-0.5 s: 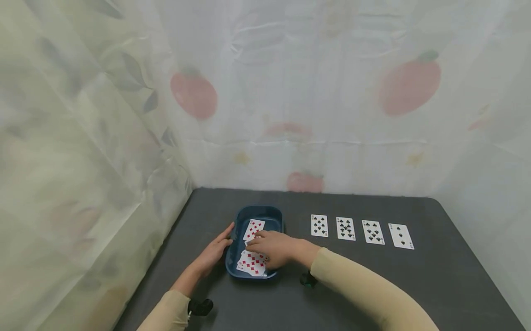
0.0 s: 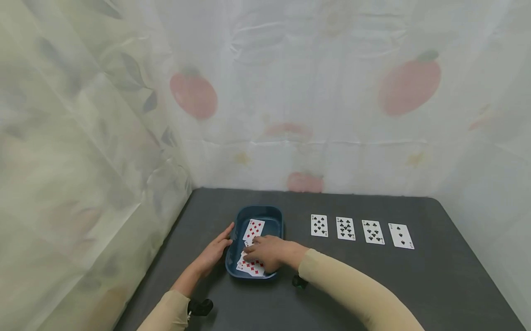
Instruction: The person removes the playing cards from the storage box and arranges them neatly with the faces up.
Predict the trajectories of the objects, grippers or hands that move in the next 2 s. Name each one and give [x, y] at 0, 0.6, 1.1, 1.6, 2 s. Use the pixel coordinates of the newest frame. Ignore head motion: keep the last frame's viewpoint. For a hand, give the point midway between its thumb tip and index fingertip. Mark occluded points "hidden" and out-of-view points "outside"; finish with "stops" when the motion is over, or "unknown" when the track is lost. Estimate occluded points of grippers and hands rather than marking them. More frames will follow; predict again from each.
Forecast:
diamonds playing card: [251, 265] [253, 262] [253, 263] [253, 263] [258, 250]
right hand: [246, 265] [249, 264] [249, 265] [248, 263] [251, 250]

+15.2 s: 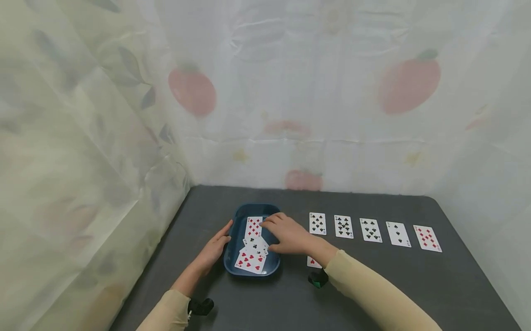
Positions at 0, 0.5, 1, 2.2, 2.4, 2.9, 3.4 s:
right hand: [258, 238] [246, 260] stops

